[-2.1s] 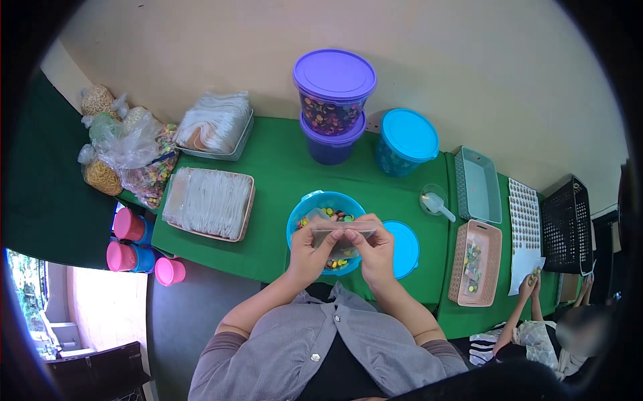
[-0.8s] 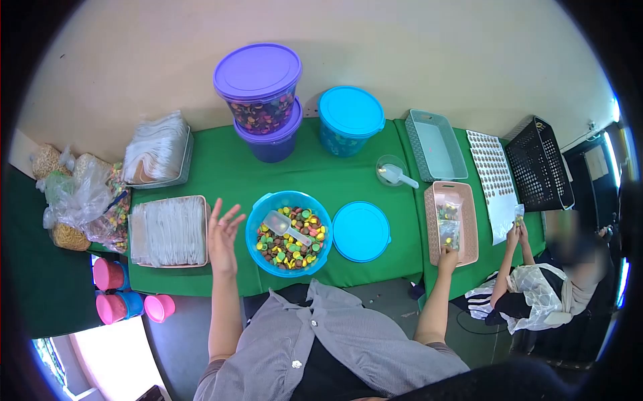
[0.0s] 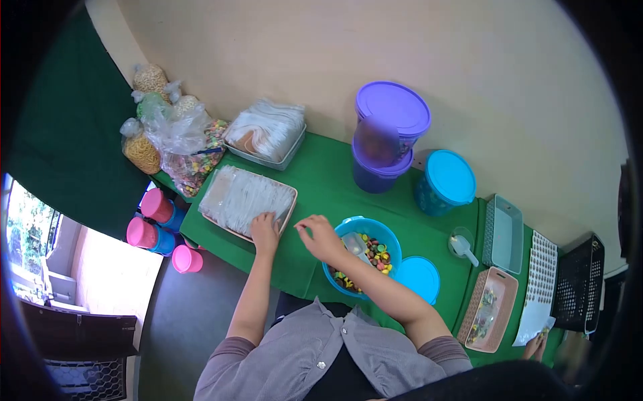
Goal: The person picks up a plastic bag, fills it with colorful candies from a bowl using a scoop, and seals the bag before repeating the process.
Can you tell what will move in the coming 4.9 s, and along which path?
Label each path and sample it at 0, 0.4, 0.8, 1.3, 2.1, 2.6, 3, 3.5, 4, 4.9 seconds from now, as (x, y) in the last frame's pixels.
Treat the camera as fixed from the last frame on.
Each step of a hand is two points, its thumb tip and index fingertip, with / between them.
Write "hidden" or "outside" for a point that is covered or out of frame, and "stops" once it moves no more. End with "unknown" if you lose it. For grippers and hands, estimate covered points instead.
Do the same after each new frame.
clear plastic zip bag: hidden (282, 220) (283, 226) (344, 243) (364, 273) (360, 277) (359, 253) (374, 280) (356, 266) (311, 232)
clear plastic zip bag: hidden hidden hidden (303, 248) (267, 217) stops
left hand: (277, 221)/(274, 213) (275, 220)/(274, 219) (277, 222)/(275, 221) (295, 243)/(293, 239) (358, 265)/(365, 236) (368, 267)/(372, 256) (365, 268)/(362, 258) (376, 298)/(396, 255) (368, 282)/(371, 261) (335, 236)/(320, 218)
right hand: (302, 228)/(301, 225) (287, 222)/(294, 216) (295, 222)/(292, 210) (366, 244)/(362, 238) (374, 270)/(369, 260) (382, 274)/(382, 268) (381, 270)/(389, 255) (368, 282)/(383, 247) (375, 278)/(390, 241) (362, 271)/(368, 254)

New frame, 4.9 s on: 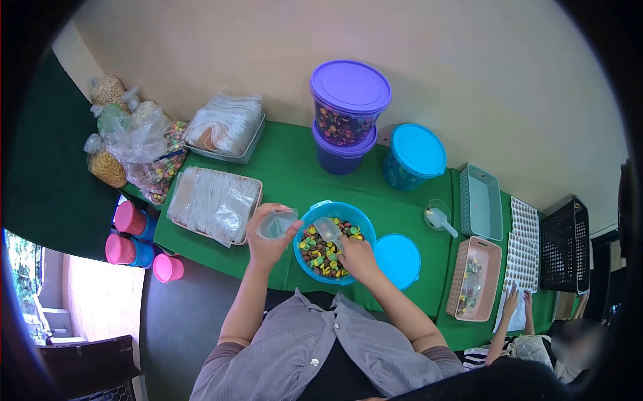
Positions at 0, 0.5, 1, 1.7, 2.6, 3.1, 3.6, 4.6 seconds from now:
clear plastic zip bag: (274, 225) (295, 229) (297, 229) (298, 228) (298, 228) (298, 229) (288, 221) (340, 247)
clear plastic scoop: (330, 232) (349, 225) (348, 245) (341, 245) (331, 243) (334, 247) (335, 245) (364, 241)
left hand: (300, 225)/(282, 209) (310, 227)/(301, 218) (307, 226)/(300, 216) (307, 225)/(303, 216) (308, 226)/(302, 216) (308, 227)/(301, 217) (296, 221)/(285, 205) (348, 266)/(345, 230)
right hand: (337, 257)/(340, 239) (360, 240)/(359, 230) (353, 250)/(357, 250) (343, 244)/(349, 248) (347, 232)/(344, 231) (352, 233)/(349, 236) (359, 231)/(353, 235) (386, 224)/(385, 219)

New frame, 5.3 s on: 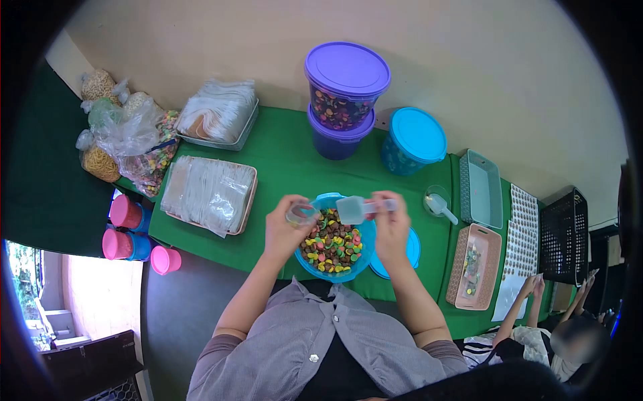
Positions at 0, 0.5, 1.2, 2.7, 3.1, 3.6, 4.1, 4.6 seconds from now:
clear plastic zip bag: (300, 215) (297, 212) (290, 212) (315, 221) (323, 239) (338, 250) (342, 258) (343, 256)
clear plastic scoop: (357, 210) (338, 236) (349, 230) (347, 243) (357, 238) hidden hidden hidden
left hand: (318, 220)/(306, 203) (307, 215)/(296, 198) (303, 219)/(290, 197) (301, 206)/(304, 184) (319, 214)/(325, 204) (333, 226)/(335, 227) (326, 226)/(342, 224) (338, 234)/(343, 230)
right hand: (379, 201)/(374, 196) (342, 217)/(339, 224) (381, 209)/(373, 213) (358, 237)/(358, 234) (368, 215)/(361, 211) (342, 231)/(341, 226) (365, 226)/(356, 233) (358, 232)/(351, 231)

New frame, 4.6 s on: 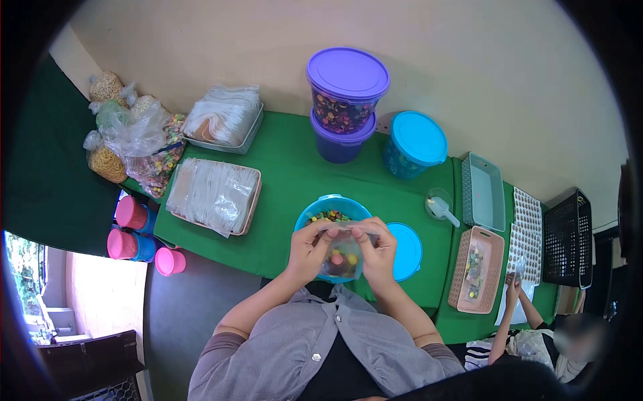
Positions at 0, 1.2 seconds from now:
clear plastic zip bag: (342, 253) (328, 220)
left hand: (337, 231)/(341, 228) (315, 211)/(332, 208)
right hand: (356, 229)/(349, 228) (344, 233)/(344, 246)

